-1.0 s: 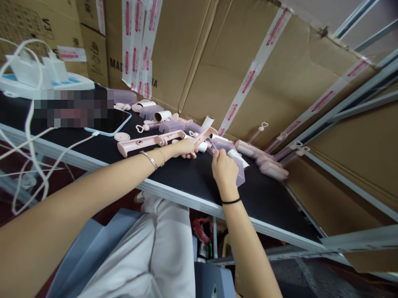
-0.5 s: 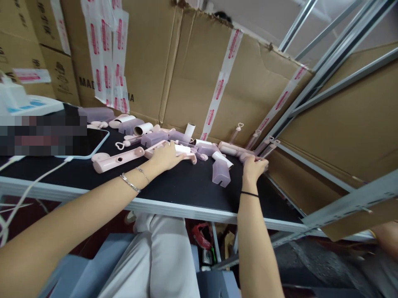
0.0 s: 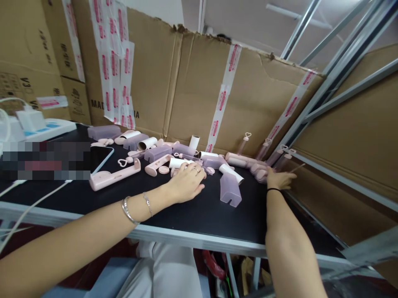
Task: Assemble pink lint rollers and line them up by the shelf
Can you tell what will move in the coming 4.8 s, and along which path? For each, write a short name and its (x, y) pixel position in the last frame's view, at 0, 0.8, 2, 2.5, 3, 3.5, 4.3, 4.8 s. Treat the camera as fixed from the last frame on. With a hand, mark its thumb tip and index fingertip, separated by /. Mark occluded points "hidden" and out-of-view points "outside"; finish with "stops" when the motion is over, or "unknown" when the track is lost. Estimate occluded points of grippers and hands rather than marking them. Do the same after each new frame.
pink lint roller frame: hidden (204, 147) (204, 162) (197, 149) (193, 155) (196, 154) (200, 150) (199, 151)
white lint paper roll: hidden hidden (201, 172) (208, 150) (203, 155) (207, 155) stops
translucent purple roller cover: hidden (185, 149) (183, 181) (177, 184) stops
pink roller handle with heart loop: (262, 154) (227, 133) (223, 142) (176, 134) (170, 152) (173, 149) (176, 136) (176, 140)
thin metal prying tool: hidden (229, 140) (235, 151) hidden hidden hidden hidden hidden
left hand: (202, 184)/(203, 178) (189, 152)/(191, 150) (195, 161)/(192, 155) (196, 163)/(191, 159) (199, 177)/(197, 162) (196, 178)/(198, 164) (195, 174)/(196, 151) (198, 178)/(197, 153)

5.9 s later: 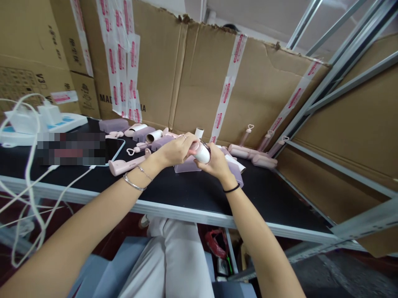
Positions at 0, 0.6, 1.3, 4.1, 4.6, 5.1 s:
pink lint roller frame: (193, 147) (191, 144) (178, 133) hidden hidden hidden
white lint paper roll: (202, 154) (202, 150) (228, 145) (202, 153) (209, 148) (207, 152)
round pink end cap: hidden hidden hidden hidden (209, 147) (179, 171)
thin metal prying tool: hidden hidden hidden (214, 143) (204, 154) hidden
left hand: (197, 151)/(197, 147) (194, 143)/(194, 140) (182, 134)/(181, 129) (193, 167)/(203, 143) (198, 163)/(199, 144) (192, 159)/(201, 147)
right hand: (195, 162)/(202, 152) (193, 156)/(202, 148) (221, 141)/(229, 143) (204, 147)/(205, 147) (208, 153)/(210, 139) (207, 156)/(199, 149)

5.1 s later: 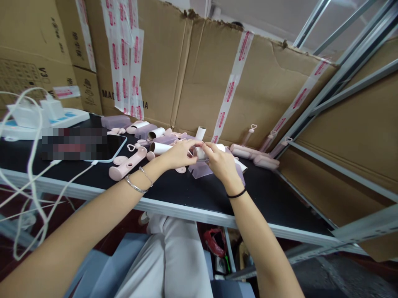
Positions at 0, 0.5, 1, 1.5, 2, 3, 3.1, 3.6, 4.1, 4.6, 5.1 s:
white lint paper roll: (210, 151) (209, 151) (209, 151) (209, 150) (209, 150) (208, 146) (204, 141) (187, 132) stops
round pink end cap: (197, 153) (195, 153) hidden hidden hidden hidden hidden (187, 148) stops
left hand: (194, 158)/(203, 145) (193, 159)/(203, 148) (190, 160)/(202, 148) (191, 158)/(201, 148) (191, 158)/(200, 149) (200, 152)/(199, 146) (198, 148)/(199, 144) (189, 146)/(192, 142) (193, 152)/(195, 144) stops
right hand: (210, 155)/(202, 147) (207, 155)/(199, 148) (205, 156)/(199, 148) (204, 155)/(198, 148) (203, 156)/(198, 148) (207, 154)/(199, 143) (203, 154)/(201, 140) (201, 156)/(198, 154) (203, 158)/(202, 159) (206, 155)/(206, 157) (206, 155)/(207, 159)

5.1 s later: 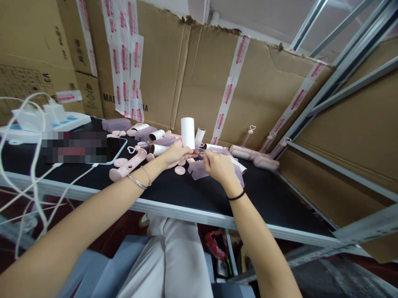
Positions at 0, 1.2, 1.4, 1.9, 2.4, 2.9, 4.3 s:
white lint paper roll: (188, 133) (187, 132) (189, 132) (189, 135) (192, 134) (198, 157) hidden
round pink end cap: (189, 150) hidden hidden (189, 150) (180, 171) stops
thin metal prying tool: (200, 153) (199, 153) (199, 153) (199, 153) (203, 149) (212, 152) hidden
left hand: (193, 152)/(195, 145) (195, 149)/(193, 143) (196, 150)/(194, 143) (195, 152)/(193, 144) (197, 150)/(190, 139) (190, 158)/(196, 153) (190, 155)/(194, 158)
right hand: (205, 156)/(206, 160) (203, 157)/(203, 160) (203, 156)/(203, 159) (204, 157)/(203, 161) (210, 148)/(210, 154) (205, 153)/(205, 155) (203, 155)/(205, 150)

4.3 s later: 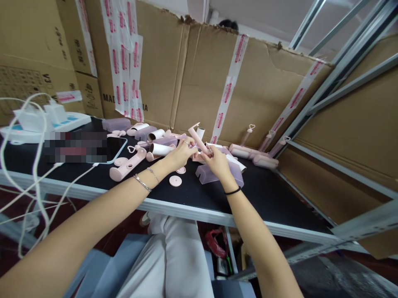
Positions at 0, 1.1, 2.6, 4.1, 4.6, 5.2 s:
pink lint roller frame: (198, 141) (191, 137) (191, 140) (193, 146) stops
thin metal prying tool: hidden (207, 145) (199, 150) (199, 154) stops
left hand: (190, 153)/(194, 156) (190, 143)/(187, 139) (191, 142)/(189, 139) (194, 149)/(193, 148) (194, 151)/(194, 148) (193, 154)/(192, 156)
right hand: (203, 154)/(204, 149) (208, 148)/(206, 153) (204, 156)/(204, 160) (205, 156)/(208, 161) (205, 158)/(207, 164) (205, 159)/(207, 164)

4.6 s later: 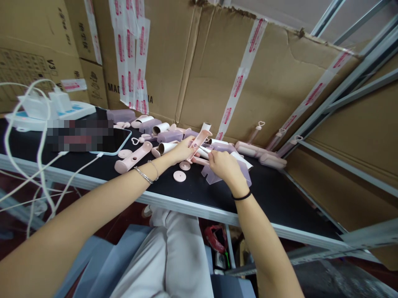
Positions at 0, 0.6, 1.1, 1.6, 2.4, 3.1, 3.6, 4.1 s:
pink lint roller frame: (198, 142) (199, 143) (198, 144) (199, 145) (198, 145) (198, 145) (198, 145) (207, 151)
left hand: (200, 146)/(199, 143) (199, 149)/(197, 152) (200, 150)/(195, 157) (199, 150)/(195, 157) (199, 150)/(194, 157) (197, 150)/(195, 157) (197, 150)/(195, 158) (202, 161)/(199, 163)

